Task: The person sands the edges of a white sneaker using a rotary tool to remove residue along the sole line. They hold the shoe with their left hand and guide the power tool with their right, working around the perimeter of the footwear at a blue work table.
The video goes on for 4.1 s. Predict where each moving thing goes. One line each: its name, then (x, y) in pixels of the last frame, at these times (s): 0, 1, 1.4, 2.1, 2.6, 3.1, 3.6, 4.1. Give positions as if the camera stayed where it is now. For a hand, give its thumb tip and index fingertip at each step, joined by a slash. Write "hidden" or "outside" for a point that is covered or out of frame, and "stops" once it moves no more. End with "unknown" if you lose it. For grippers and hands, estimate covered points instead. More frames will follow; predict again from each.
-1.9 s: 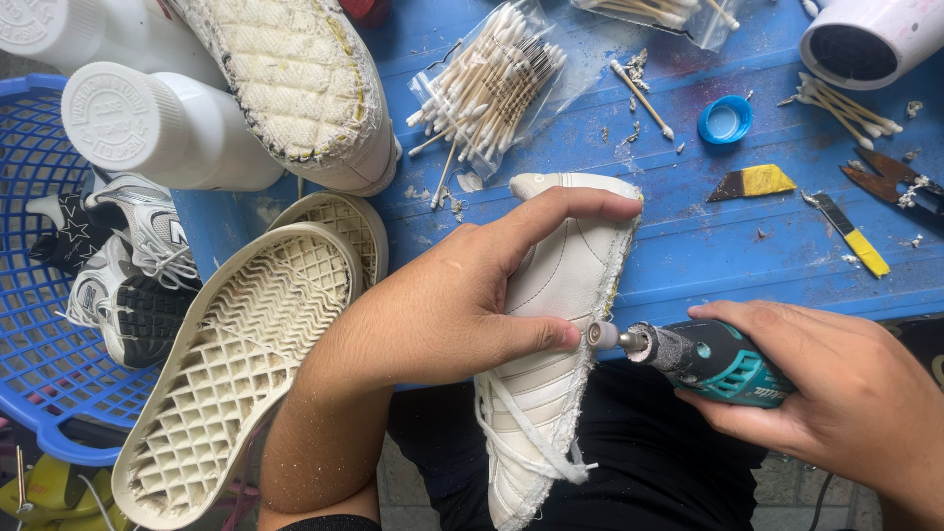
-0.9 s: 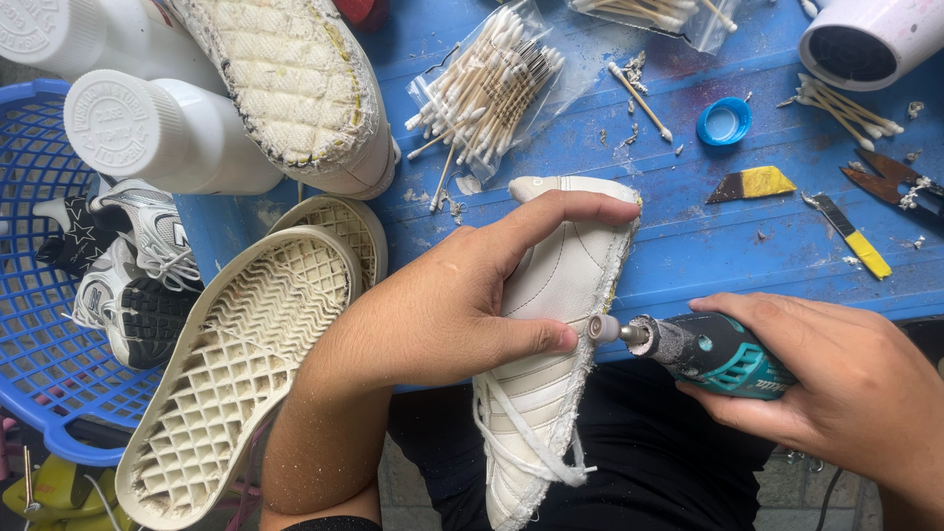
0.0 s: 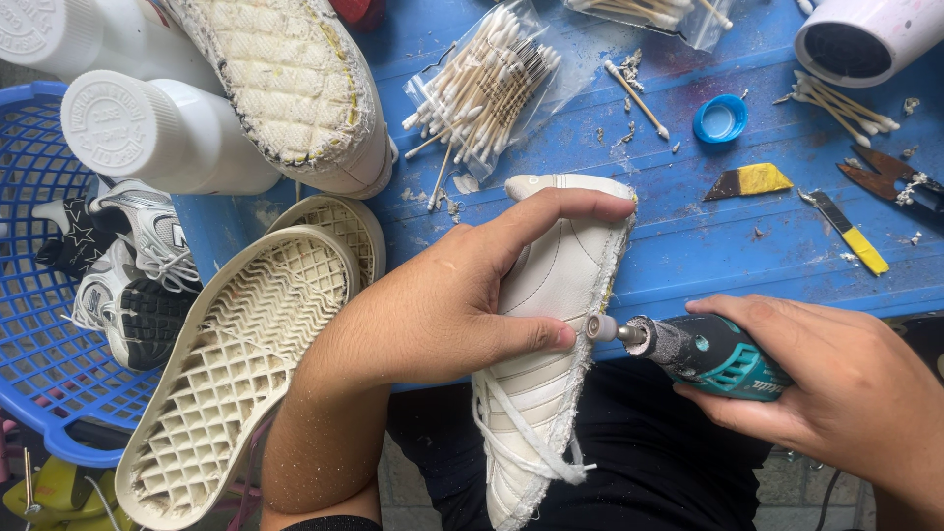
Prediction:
white sneaker with beige stripes: (552, 344) (547, 353) (555, 343) (551, 343) (551, 343) (553, 342) (553, 304) (555, 306)
teal and black rotary tool: (708, 355) (709, 385) (705, 384) (706, 377) (700, 387) (715, 368) (737, 373) (705, 384)
left hand: (572, 350)/(626, 210) (544, 400)/(649, 205) (555, 385)/(642, 187) (554, 382)/(640, 184) (559, 381)/(639, 182) (565, 372)/(629, 168) (559, 372)/(585, 210) (552, 389)/(621, 209)
right hand: (694, 397)/(701, 305) (696, 429)/(693, 334) (699, 429)/(694, 331) (695, 423)/(693, 327) (696, 430)/(687, 339) (706, 412)/(705, 315) (715, 417)/(717, 322) (693, 430)/(689, 336)

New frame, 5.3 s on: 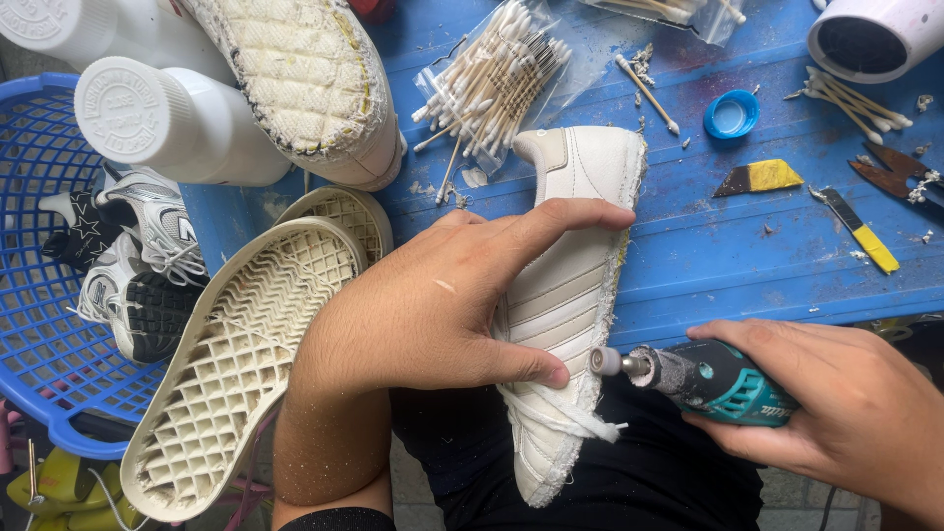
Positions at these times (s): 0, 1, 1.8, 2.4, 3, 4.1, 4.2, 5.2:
white sneaker with beige stripes: (565, 301) (562, 304) (551, 313) (544, 301) (540, 231) (533, 227) stops
teal and black rotary tool: (712, 381) (711, 384) (753, 332) (762, 334) (663, 394) (641, 376) (640, 379) (634, 389)
left hand: (563, 390)/(628, 209) (561, 389)/(623, 206) (484, 377)/(470, 360) (568, 448)/(479, 371) (532, 362)/(480, 329) (536, 358)/(476, 322) stops
right hand: (701, 428)/(703, 333) (700, 432)/(694, 339) (739, 395)/(709, 312) (749, 401)/(719, 313) (642, 445)/(645, 358) (617, 429)/(630, 339) (617, 428)/(630, 340) (612, 438)/(617, 351)

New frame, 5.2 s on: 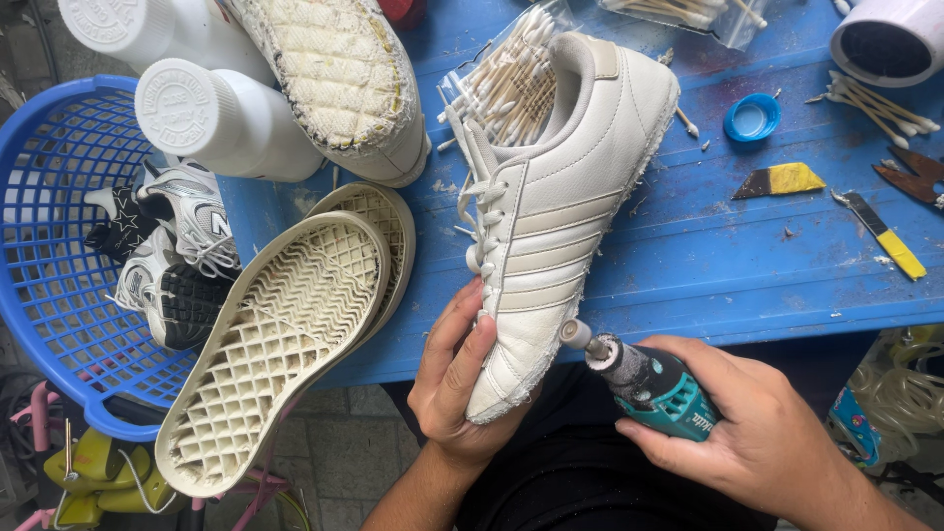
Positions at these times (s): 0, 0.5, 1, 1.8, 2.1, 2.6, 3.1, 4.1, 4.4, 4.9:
white sneaker with beige stripes: (556, 229) (557, 228) (561, 227) (561, 228) (560, 228) (560, 227) (552, 229) (556, 229) (557, 230) (536, 205)
teal and black rotary tool: (652, 388) (643, 413) (659, 401) (651, 413) (642, 424) (652, 409) (656, 396) (656, 388) (663, 383) (673, 383)
left hand: (554, 355)/(497, 315) (553, 360)/(501, 318) (561, 364)/(510, 325) (561, 363)/(510, 324) (561, 366)/(510, 323) (557, 362)/(509, 321) (552, 357)/(498, 322) (555, 357)/(501, 323) (555, 357)/(501, 323) (531, 354)/(491, 313)
right hand: (629, 436)/(636, 350) (628, 465)/(622, 381) (639, 451)/(638, 371) (630, 465)/(628, 380) (622, 474)/(618, 387) (626, 458)/(626, 375) (632, 444)/(636, 364) (634, 438)/(643, 355) (637, 428)/(647, 346) (648, 431)/(659, 344)

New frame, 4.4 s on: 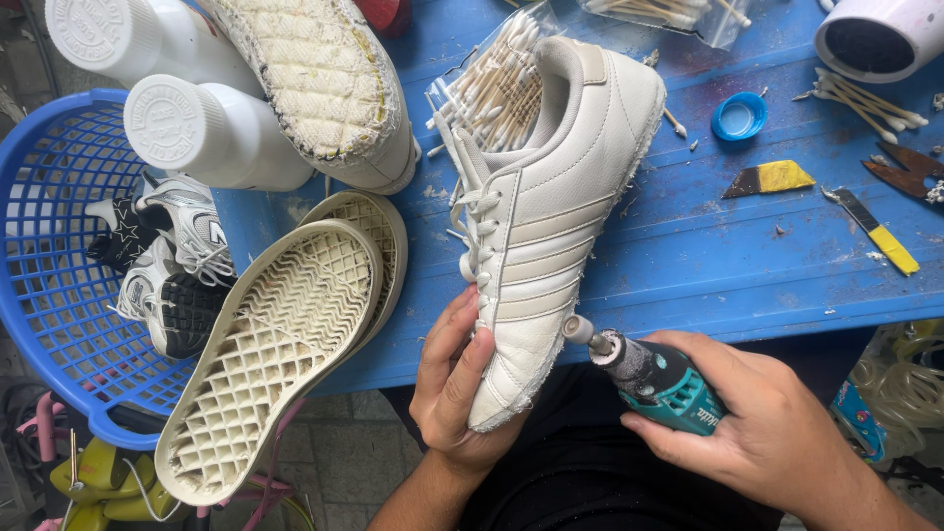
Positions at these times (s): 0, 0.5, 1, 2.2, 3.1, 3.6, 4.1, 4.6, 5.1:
white sneaker with beige stripes: (549, 233) (526, 209) (540, 211) (528, 212) stops
teal and black rotary tool: (659, 383) (670, 383) (651, 383) (636, 383) (627, 386) (621, 391) (622, 390) (625, 391) (638, 383)
left hand: (550, 360)/(495, 327) (525, 357)/(483, 318) (525, 329)/(499, 288) (523, 344)/(494, 303) (531, 339)/(503, 301) stops
right hand: (634, 429)/(642, 346) (646, 431)/(654, 344) (629, 431)/(637, 346) (613, 428)/(625, 345) (601, 431)/(616, 347) (600, 439)/(609, 352) (600, 440)/(607, 357) (603, 441)/(609, 359) (612, 434)/(618, 339)

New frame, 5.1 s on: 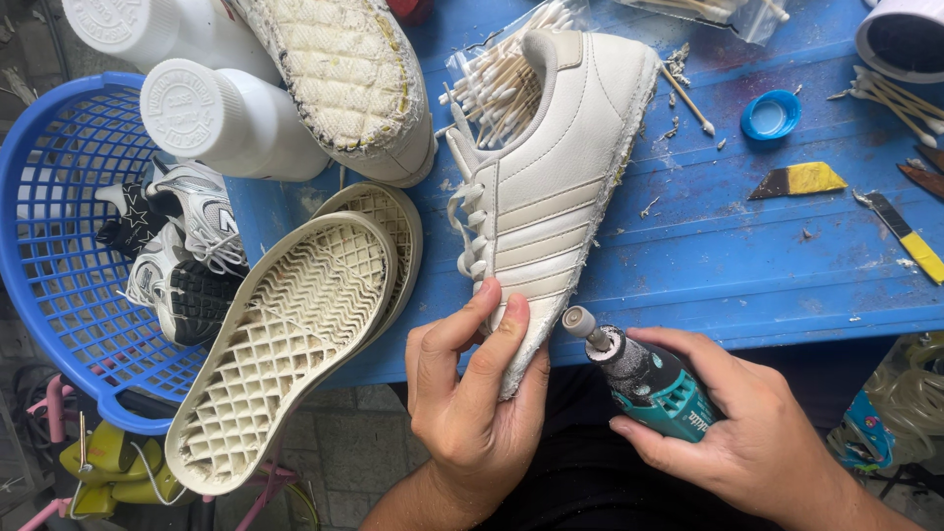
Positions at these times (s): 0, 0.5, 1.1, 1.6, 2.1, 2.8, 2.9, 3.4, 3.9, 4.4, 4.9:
white sneaker with beige stripes: (547, 205) (549, 207) (552, 208) (550, 209) (536, 212) (607, 172) (610, 172) stops
teal and black rotary tool: (652, 383) (644, 394) (640, 397) (641, 394) (707, 381) (709, 398) (709, 396) (714, 404) (701, 407) stops
left hand: (543, 336)/(522, 300) (546, 334)/(525, 301) (545, 334)/(527, 302) (543, 335)/(525, 300) (524, 363)/(477, 332) (604, 333)/(589, 297) (606, 333)/(592, 297) (631, 340)/(618, 299) stops
right hand: (623, 435)/(633, 338) (621, 442)/(628, 353) (616, 449)/(618, 364) (616, 443)/(626, 358) (675, 424)/(692, 337) (667, 429)/(690, 349) (668, 428)/(694, 347) (668, 431)/(696, 352) (661, 435)/(686, 355) stops

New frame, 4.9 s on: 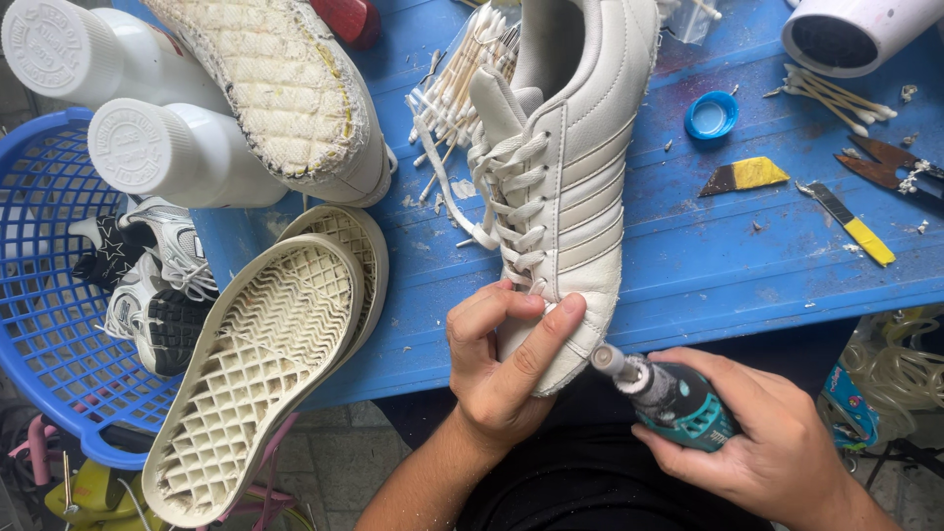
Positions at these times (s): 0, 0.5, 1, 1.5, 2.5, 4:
white sneaker with beige stripes: (568, 181) (557, 173) (482, 208) (477, 201) (482, 199) (528, 181)
teal and black rotary tool: (679, 404) (691, 398) (708, 411) (677, 413) (678, 398) (710, 399)
left hand: (598, 342)/(578, 305) (590, 332)/(565, 297) (539, 359)/(510, 365) (561, 352)/(540, 341) (558, 349)/(545, 336) (612, 312)/(615, 304)
right hand: (642, 435)/(657, 358) (652, 430)/(669, 351) (669, 457)/(682, 361) (646, 454)/(649, 365) (643, 436)/(651, 353) (673, 445)/(679, 363)

